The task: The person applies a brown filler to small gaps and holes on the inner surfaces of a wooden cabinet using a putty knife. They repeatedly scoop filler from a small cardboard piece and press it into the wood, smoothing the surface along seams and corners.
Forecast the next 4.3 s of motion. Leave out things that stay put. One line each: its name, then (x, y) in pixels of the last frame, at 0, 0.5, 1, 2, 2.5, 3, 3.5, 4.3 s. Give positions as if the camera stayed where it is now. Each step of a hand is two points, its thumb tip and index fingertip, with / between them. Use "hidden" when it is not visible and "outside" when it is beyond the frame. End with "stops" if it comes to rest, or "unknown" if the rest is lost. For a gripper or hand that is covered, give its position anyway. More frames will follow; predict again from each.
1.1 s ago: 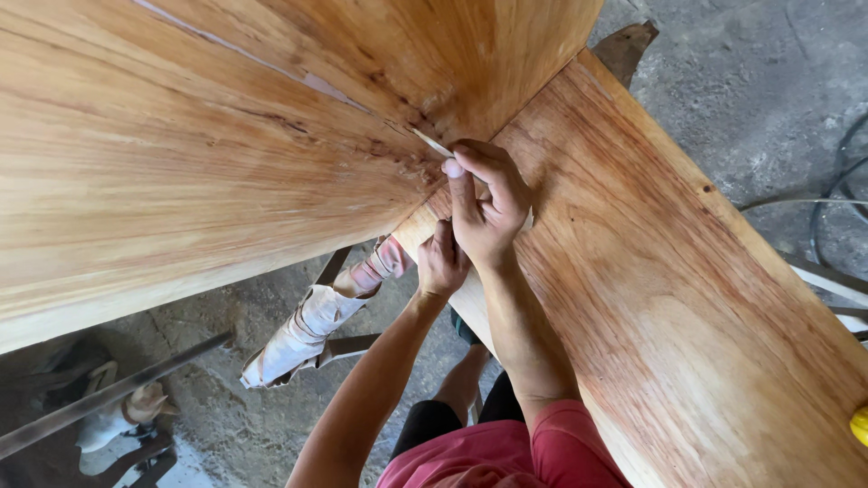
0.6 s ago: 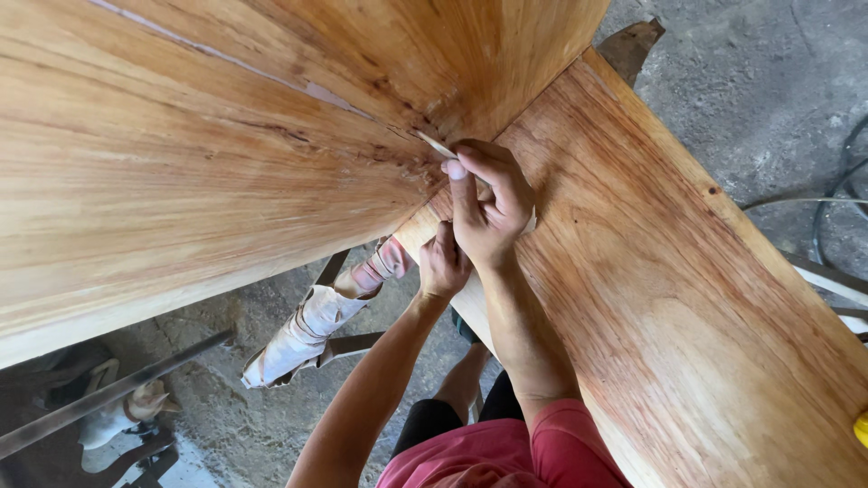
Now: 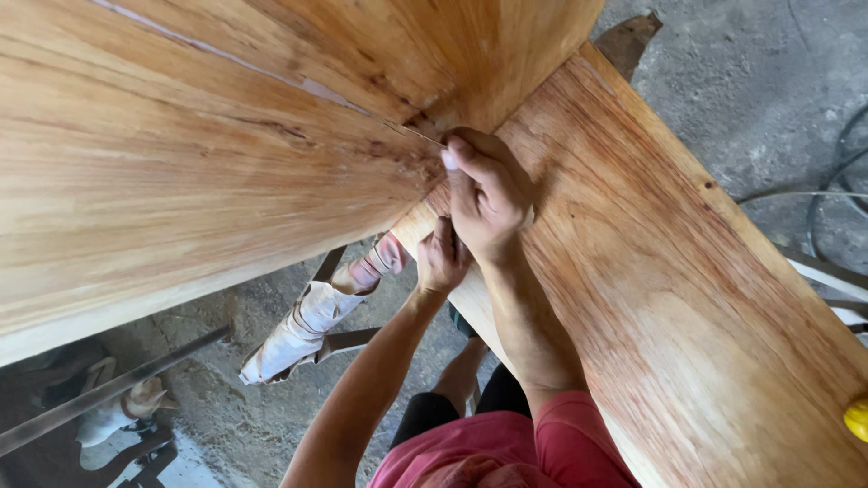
small putty knife: (429, 138) (423, 158) (423, 145) (550, 100) (409, 151) stops
right hand: (448, 154)/(455, 151) (446, 170)/(453, 161) (448, 164)/(453, 158) (474, 102)/(478, 121) (425, 167)/(436, 161) (424, 168)/(437, 162) (423, 166)/(435, 163) (428, 180)/(434, 170)

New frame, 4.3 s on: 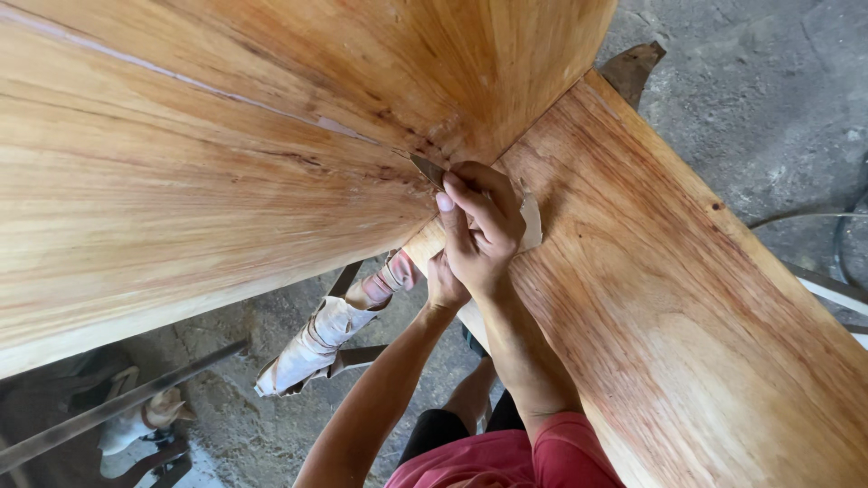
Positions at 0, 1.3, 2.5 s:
right hand: (442, 194)/(449, 185) (466, 185)/(473, 176) (458, 175)/(465, 167)

